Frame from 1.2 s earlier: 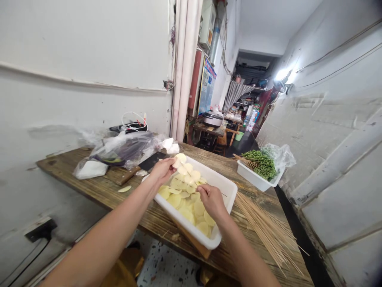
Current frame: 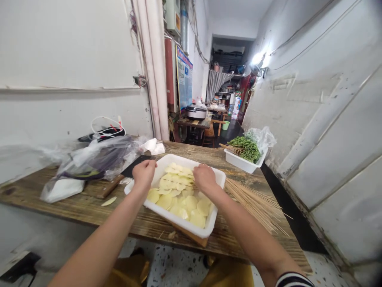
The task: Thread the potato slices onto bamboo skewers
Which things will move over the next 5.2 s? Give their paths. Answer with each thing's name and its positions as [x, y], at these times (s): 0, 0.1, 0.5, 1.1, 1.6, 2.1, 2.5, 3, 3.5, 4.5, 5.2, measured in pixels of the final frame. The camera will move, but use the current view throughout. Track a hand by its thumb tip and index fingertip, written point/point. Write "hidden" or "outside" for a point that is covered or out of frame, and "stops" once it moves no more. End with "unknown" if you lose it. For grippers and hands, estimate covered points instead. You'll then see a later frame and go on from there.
bamboo skewer: hidden hidden hidden [247, 198] [244, 187] [205, 191] [204, 190] [205, 189] [205, 191] [191, 189] [190, 188]
large round potato slice: hidden hidden hidden hidden hidden hidden hidden hidden [171, 199] [172, 165] [174, 168]
right hand: [197, 173]/[195, 176] [203, 169]/[201, 172] [242, 200]/[243, 201] [244, 199]/[243, 203] [246, 190]/[240, 187] [202, 183]/[197, 183] [204, 186]/[199, 183] [204, 185]/[199, 183] [204, 185]/[198, 183] [195, 193]/[190, 199] [195, 194]/[189, 198]

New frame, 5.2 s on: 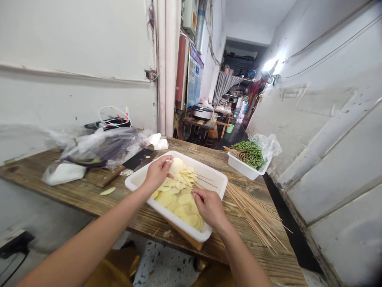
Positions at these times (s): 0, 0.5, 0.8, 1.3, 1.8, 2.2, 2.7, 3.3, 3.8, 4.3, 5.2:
large round potato slice: [176, 166] [177, 164] [177, 164] [176, 164] [178, 166] [178, 166] [177, 167] [178, 174] [180, 175] [182, 170] [182, 171]
left hand: [172, 161]/[173, 159] [178, 166]/[176, 163] [176, 164]/[175, 162] [177, 164]/[175, 163] [179, 166]/[176, 165] [179, 166]/[176, 167] [176, 169]/[173, 166] [182, 174]/[179, 174] [182, 171]/[179, 174] [179, 169]/[178, 170] [181, 170]/[178, 175]
right hand: [195, 194]/[189, 198] [195, 194]/[189, 198] [195, 193]/[189, 198] [195, 194]/[188, 199] [195, 194]/[189, 197] [196, 194]/[190, 197] [195, 193]/[189, 197] [195, 192]/[189, 195] [193, 194]/[187, 189] [186, 179]/[183, 185] [185, 181]/[182, 187]

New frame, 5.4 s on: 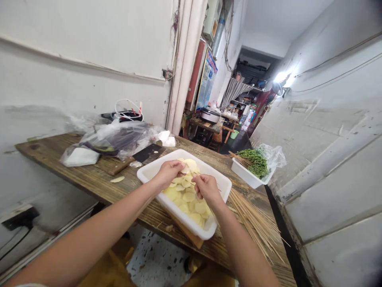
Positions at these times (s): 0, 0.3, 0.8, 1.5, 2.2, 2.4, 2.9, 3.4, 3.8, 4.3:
bamboo skewer: [197, 180] [196, 182] [208, 177] [209, 173] [194, 181] stops
large round potato slice: [190, 167] [185, 164] [207, 167] [208, 167] [193, 178] [192, 179] [192, 180] [190, 178] stops
left hand: [188, 165]/[186, 168] [186, 164]/[184, 165] [196, 181]/[196, 182] [191, 198]/[193, 199] [176, 158]/[174, 158] [175, 157]/[173, 157] [176, 156]/[174, 158] stops
right hand: [194, 178]/[192, 185] [196, 184]/[191, 188] [207, 176]/[201, 178] [209, 175]/[204, 177] [197, 187]/[194, 192] [197, 189]/[194, 192] [197, 189]/[194, 193] [196, 187]/[192, 192] stops

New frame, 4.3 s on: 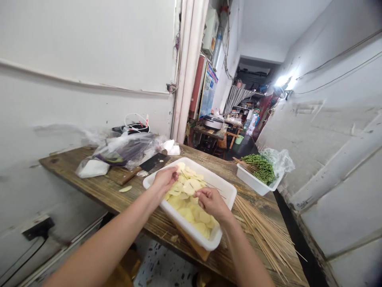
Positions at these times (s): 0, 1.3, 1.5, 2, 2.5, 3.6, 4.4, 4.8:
bamboo skewer: [195, 190] [193, 191] [194, 190] [196, 187] [199, 183] [216, 175] [215, 176] [196, 188]
large round potato slice: [192, 187] [190, 188] [191, 187] [192, 182] [197, 179] [215, 170] [214, 171] [194, 184]
thin potato slice: [180, 167] [179, 167] [181, 167] [187, 169] [190, 165] [215, 159] [215, 161] [190, 175]
small potato slice: hidden hidden hidden hidden hidden hidden [198, 181] [181, 164]
left hand: [180, 167]/[178, 168] [177, 169]/[174, 168] [177, 169]/[175, 168] [183, 169]/[180, 168] [184, 165]/[187, 168] [201, 217]/[209, 210] [199, 182]/[200, 178] [180, 163]/[177, 160]
right hand: [197, 194]/[195, 199] [196, 196]/[196, 204] [197, 194]/[199, 204] [199, 190]/[198, 199] [201, 187]/[200, 195] [217, 181]/[212, 183] [215, 182]/[210, 186] [200, 193]/[199, 201]

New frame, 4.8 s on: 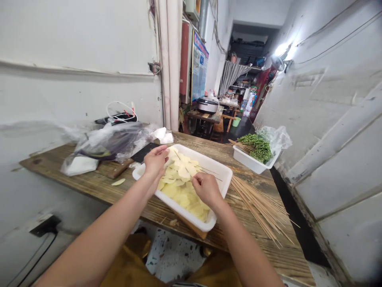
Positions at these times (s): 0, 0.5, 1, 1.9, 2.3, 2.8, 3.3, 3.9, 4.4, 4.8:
thin potato slice: [181, 162] [180, 164] [179, 165] [179, 165] [178, 164] stops
small potato slice: [172, 151] [170, 150] [169, 150] [171, 152] [171, 153] [169, 151] [164, 151] [167, 151] stops
left hand: [171, 150]/[167, 147] [167, 149]/[166, 148] [166, 148]/[165, 148] [170, 150]/[167, 149] [170, 152]/[167, 152] [168, 151]/[165, 152] [158, 149]/[160, 148] [163, 149]/[164, 149] stops

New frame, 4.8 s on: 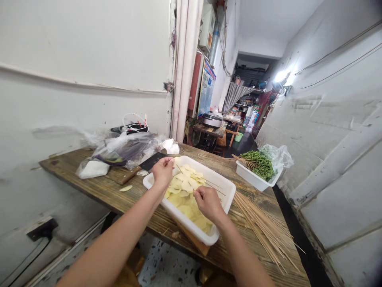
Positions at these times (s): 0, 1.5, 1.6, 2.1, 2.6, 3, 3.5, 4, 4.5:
bamboo skewer: [192, 187] [193, 186] [193, 186] [194, 182] [194, 185] [195, 182] [194, 183] [194, 180] [200, 175]
large round potato slice: [189, 184] [190, 183] [190, 183] [191, 178] [190, 183] [192, 180] [190, 180] [191, 176] [197, 170]
thin potato slice: [184, 176] [184, 176] [184, 175] [184, 170] [183, 175] [184, 173] [183, 172] [183, 168] [190, 159]
small potato slice: [176, 162] [177, 162] [177, 163] [180, 163] [178, 168] [177, 164] [178, 165] [178, 161] [186, 149]
left hand: [174, 160]/[173, 160] [175, 165]/[173, 164] [175, 165]/[173, 163] [177, 163]/[176, 163] [183, 169]/[178, 167] [174, 160]/[176, 161] [180, 167]/[181, 164] [181, 165]/[183, 164] [199, 164]/[200, 161]
right hand: [197, 192]/[198, 201] [196, 192]/[196, 198] [197, 191]/[197, 197] [198, 187]/[198, 192] [198, 190]/[197, 192] [202, 187]/[198, 194] [203, 188]/[197, 193] [202, 186]/[197, 192] [203, 183]/[200, 191]

